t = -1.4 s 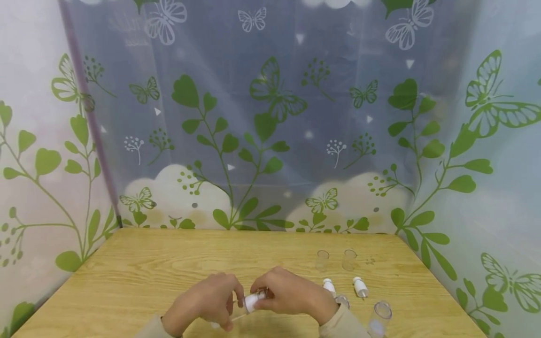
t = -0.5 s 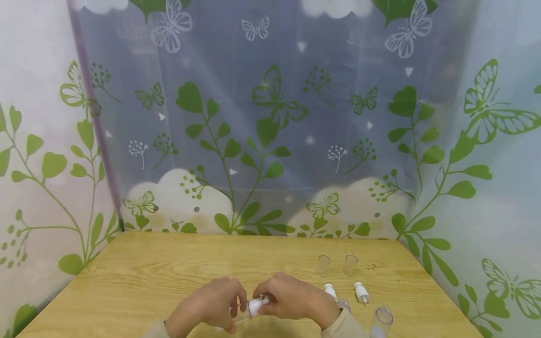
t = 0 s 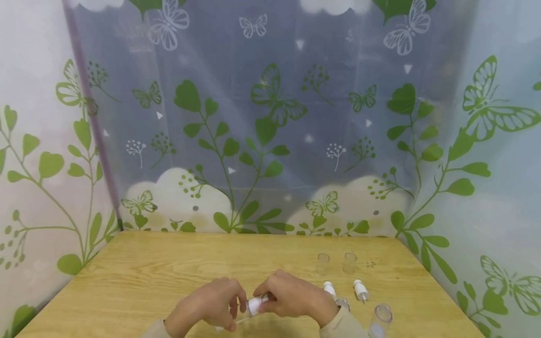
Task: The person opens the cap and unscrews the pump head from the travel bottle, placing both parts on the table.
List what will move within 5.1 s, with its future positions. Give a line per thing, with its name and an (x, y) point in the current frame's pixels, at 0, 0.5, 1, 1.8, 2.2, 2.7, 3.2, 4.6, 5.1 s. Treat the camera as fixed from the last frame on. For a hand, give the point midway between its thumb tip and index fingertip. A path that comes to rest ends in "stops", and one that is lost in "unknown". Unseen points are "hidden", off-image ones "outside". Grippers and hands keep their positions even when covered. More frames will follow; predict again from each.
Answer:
clear travel bottle: (238, 315) (237, 312) (233, 308) (228, 307) (224, 303) (211, 299) (211, 295) (215, 302) (215, 302)
white pump head: (256, 304) (255, 302) (253, 300) (249, 297) (245, 295) (234, 288) (235, 286) (238, 295) (237, 295)
clear plastic cap: (264, 300) (263, 298) (260, 298) (256, 295) (253, 293) (263, 283) (269, 289) (274, 293) (279, 281)
left hand: (242, 314) (241, 311) (239, 308) (231, 307) (228, 305) (217, 299) (218, 297) (220, 301) (219, 301)
right hand: (255, 298) (254, 297) (253, 297) (248, 292) (246, 289) (262, 276) (266, 284) (270, 288) (273, 278)

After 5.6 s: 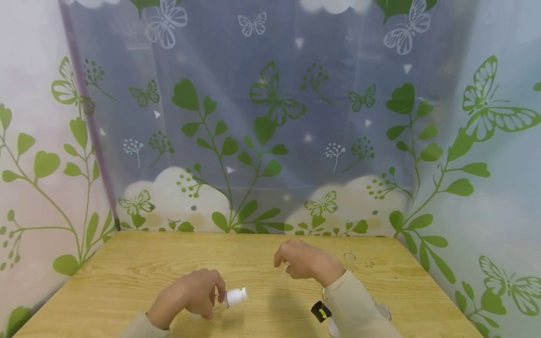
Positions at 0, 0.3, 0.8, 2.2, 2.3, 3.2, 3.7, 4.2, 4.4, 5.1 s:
clear travel bottle: (213, 303) (214, 303) (214, 304) (213, 303) (213, 303) (214, 304) (214, 304) (217, 305) (220, 308) (227, 313)
white pump head: (236, 296) (237, 296) (238, 297) (237, 295) (237, 296) (237, 296) (237, 296) (239, 297) (243, 299) (249, 305)
clear plastic cap: (285, 269) (288, 265) (296, 258) (298, 256) (297, 256) (298, 260) stops
left hand: (218, 303) (218, 303) (219, 304) (219, 303) (219, 302) (219, 302) (220, 303) (222, 304) (225, 306) (230, 312)
right hand: (282, 264) (286, 261) (295, 258) (295, 255) (295, 256) (292, 255) (285, 249) (270, 255) (264, 261) (256, 283)

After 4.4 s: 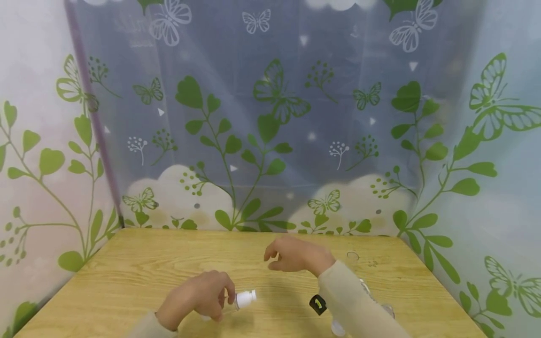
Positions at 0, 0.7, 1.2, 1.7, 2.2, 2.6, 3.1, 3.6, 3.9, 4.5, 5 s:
clear travel bottle: (223, 306) (230, 311) (230, 313) (233, 314) (234, 314) (240, 311) stops
white pump head: (246, 298) (252, 304) (252, 305) (253, 307) (255, 305) (261, 302) (263, 301) (261, 298) (262, 299) (262, 304) (262, 305)
left hand: (228, 304) (234, 310) (233, 310) (235, 312) (237, 311) (245, 308) (246, 306) (245, 306) stops
right hand: (267, 260) (259, 282) (259, 289) (258, 292) (257, 298) (256, 300) (258, 300) (258, 298) (256, 295) (260, 295) (261, 302)

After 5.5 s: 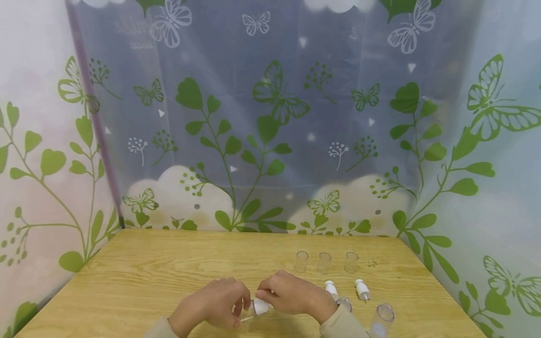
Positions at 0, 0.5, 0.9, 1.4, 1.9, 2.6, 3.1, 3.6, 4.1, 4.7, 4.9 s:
right hand: (258, 293) (258, 301) (259, 305) (256, 295) (258, 295) (257, 295) (257, 297) (257, 301) (256, 295) stops

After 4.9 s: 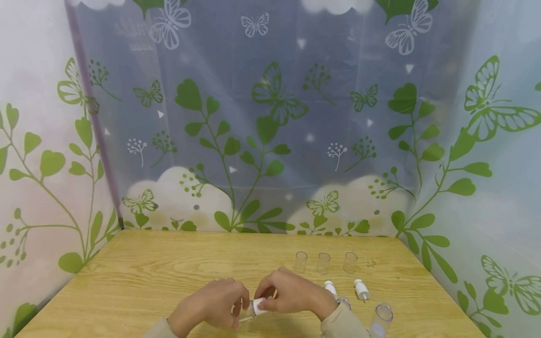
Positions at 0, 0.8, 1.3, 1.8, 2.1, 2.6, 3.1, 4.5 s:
right hand: (258, 297) (258, 295) (259, 290) (258, 295) (259, 297) (260, 296) (256, 284) (258, 292)

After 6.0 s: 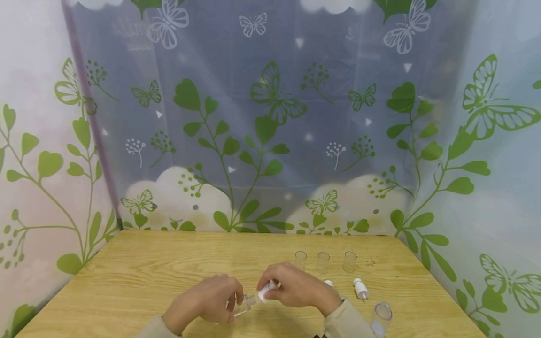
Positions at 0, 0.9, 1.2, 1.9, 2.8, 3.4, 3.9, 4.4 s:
white pump head: (267, 292) (276, 290) (276, 286) (293, 275) (307, 281) (305, 284) (304, 288) (304, 291)
right hand: (262, 288) (271, 287) (274, 283) (288, 273) (297, 271) (298, 276) stops

